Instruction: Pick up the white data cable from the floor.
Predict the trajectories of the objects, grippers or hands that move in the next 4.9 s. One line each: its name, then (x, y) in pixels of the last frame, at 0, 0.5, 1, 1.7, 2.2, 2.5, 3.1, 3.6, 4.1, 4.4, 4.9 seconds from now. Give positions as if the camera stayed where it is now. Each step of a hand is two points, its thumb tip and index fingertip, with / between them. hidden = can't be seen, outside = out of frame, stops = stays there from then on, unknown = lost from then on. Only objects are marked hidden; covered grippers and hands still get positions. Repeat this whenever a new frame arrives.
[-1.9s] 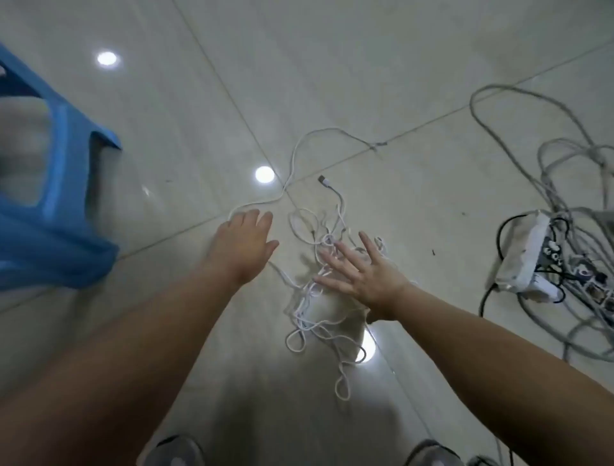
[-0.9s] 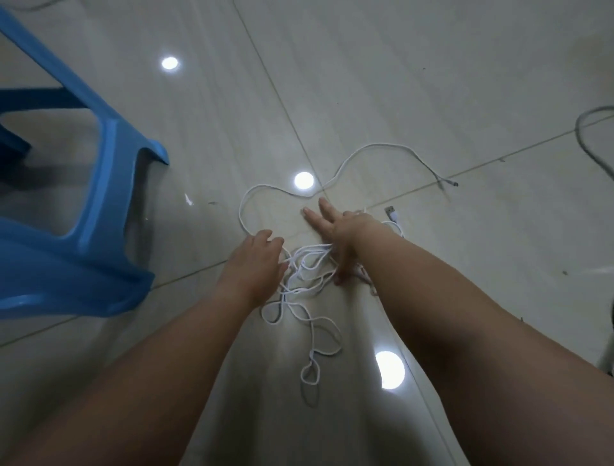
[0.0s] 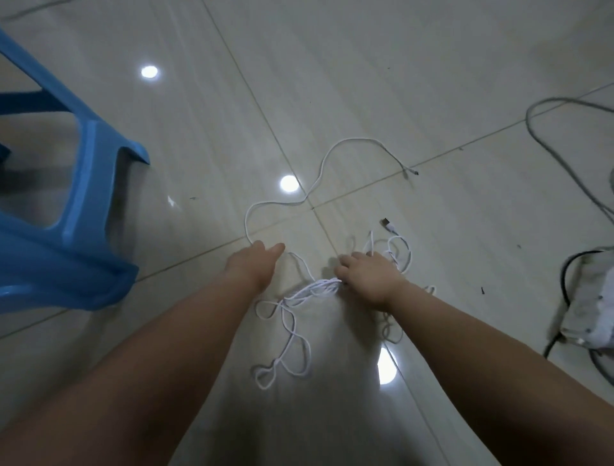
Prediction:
white data cable: (321, 286) (328, 283) (362, 247) hidden hidden hidden hidden hidden hidden hidden outside
left hand: (268, 260)/(280, 243) (321, 270)/(318, 274) (316, 197)/(311, 194) unknown
right hand: (344, 273)/(339, 267) (330, 274)/(315, 210) (375, 242)/(392, 226) unknown

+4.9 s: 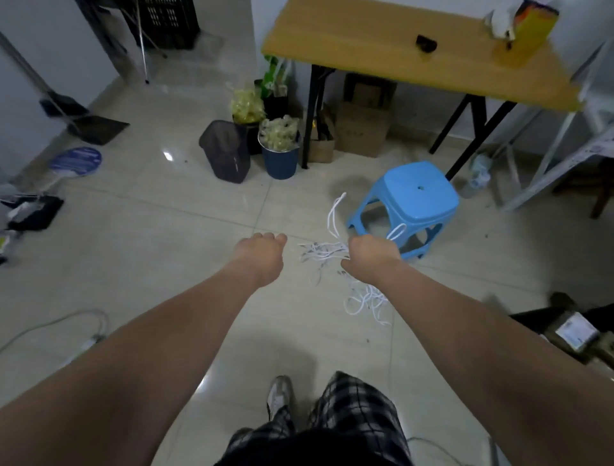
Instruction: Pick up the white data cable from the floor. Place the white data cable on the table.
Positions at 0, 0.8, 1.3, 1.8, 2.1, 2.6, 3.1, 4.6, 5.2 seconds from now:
white data cable: (343, 259) (378, 98) (395, 12) outside outside outside outside (485, 30) (471, 54)
left hand: (276, 250)/(277, 238) (344, 91)/(341, 87) (360, 7)/(361, 3) outside outside outside outside (463, 4)/(469, 5) (466, 49)/(464, 48)
right hand: (347, 254)/(355, 247) (377, 93)/(383, 97) outside outside outside outside outside outside/(490, 6) (471, 55)/(474, 42)

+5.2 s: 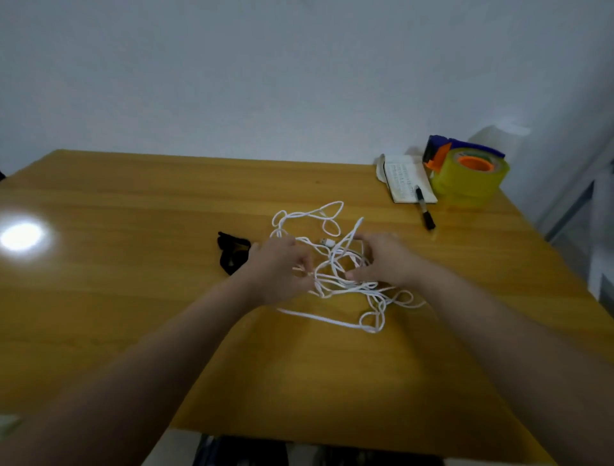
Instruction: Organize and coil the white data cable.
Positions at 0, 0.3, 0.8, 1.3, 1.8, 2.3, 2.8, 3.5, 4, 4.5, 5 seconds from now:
white data cable: (338, 274) (344, 277) (345, 292) (343, 281) (329, 236) (330, 243) (338, 236) (346, 246) (336, 249) stops
left hand: (315, 276)/(311, 272) (338, 227)/(336, 202) (326, 279)/(317, 267) (318, 237)/(308, 239) (313, 160)/(319, 160) (297, 133)/(291, 148) (284, 90)/(296, 100) (317, 126)/(317, 152) (286, 70)/(296, 92) (315, 129)/(313, 158) (314, 136)/(301, 172)
right hand: (342, 273)/(348, 234) (358, 235)/(354, 226) (361, 272)/(375, 277) (355, 243)/(351, 232) (369, 171)/(380, 146) (351, 174)/(353, 170) (361, 166)/(372, 169) (390, 111)/(379, 135) (329, 204)/(330, 207) (326, 179)/(313, 175) (325, 138)/(331, 174)

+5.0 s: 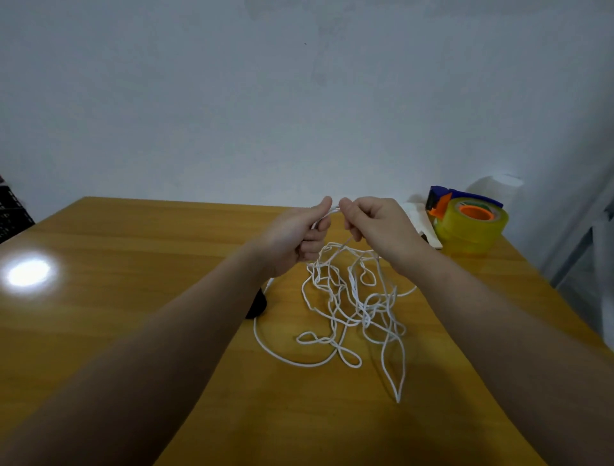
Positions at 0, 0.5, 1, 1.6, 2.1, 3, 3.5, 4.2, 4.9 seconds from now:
white data cable: (353, 303) (348, 296) (345, 292) (334, 297) (335, 296) (337, 274) (336, 287) stops
left hand: (331, 196)/(320, 227) (321, 204)/(329, 226) (283, 173)/(287, 201) (321, 202)/(331, 208) (329, 205)/(326, 225) (302, 237)/(275, 259) (315, 216)/(305, 234) (251, 211)/(253, 233) (307, 188)/(294, 219)
right hand: (341, 198)/(346, 228) (336, 189)/(330, 214) (344, 229)/(335, 237) (332, 262)/(299, 254) (322, 253)/(331, 243) (369, 224)/(373, 230) (341, 204)/(332, 220) (363, 242)/(369, 275) (333, 220)/(329, 237)

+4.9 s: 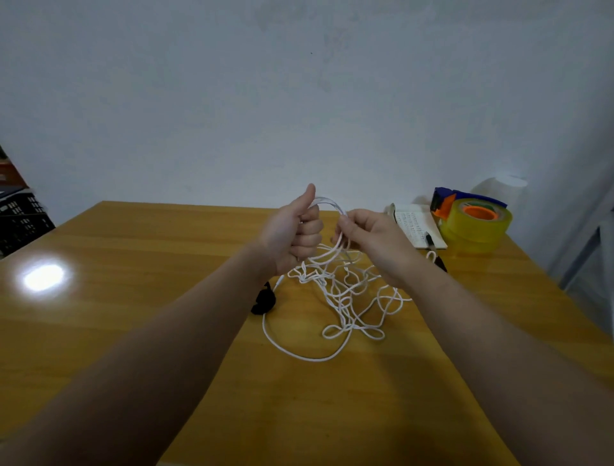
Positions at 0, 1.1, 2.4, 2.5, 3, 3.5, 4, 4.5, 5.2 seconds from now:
white data cable: (341, 283) (362, 294) (347, 327) (342, 329) (284, 321) (307, 296) (382, 284) (358, 280) (361, 287)
left hand: (313, 188)/(301, 218) (305, 201)/(302, 222) (326, 259)/(337, 259) (316, 270)/(323, 273) (263, 264)/(255, 275) (285, 244)/(286, 252) (302, 211)/(285, 233) (316, 199)/(303, 236) (337, 219)/(328, 248)
right hand: (338, 219)/(334, 234) (373, 205)/(381, 242) (326, 277)/(318, 283) (317, 281)/(311, 285) (263, 265)/(272, 269) (272, 252)/(293, 250) (375, 254)/(385, 254) (343, 244)/(367, 242) (358, 207)/(368, 239)

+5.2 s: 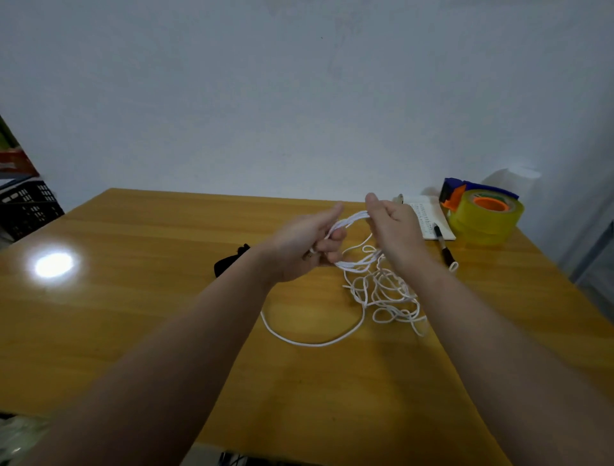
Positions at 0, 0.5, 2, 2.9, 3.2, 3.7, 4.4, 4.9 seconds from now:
white data cable: (369, 274) (359, 269) (346, 276) (338, 273) (328, 266) (342, 273) (347, 276) (338, 278)
left hand: (346, 205)/(336, 233) (292, 184)/(298, 199) (346, 223)/(346, 235) (342, 239)/(333, 251) (320, 214)/(311, 218) (309, 192)/(307, 210) (341, 199)/(326, 224) (318, 193)/(307, 218)
right hand: (367, 193)/(377, 225) (368, 237)/(359, 237) (337, 241)/(357, 242) (352, 241)/(350, 241) (368, 247)/(367, 250) (387, 231)/(387, 222) (344, 198)/(346, 224) (342, 207)/(339, 227)

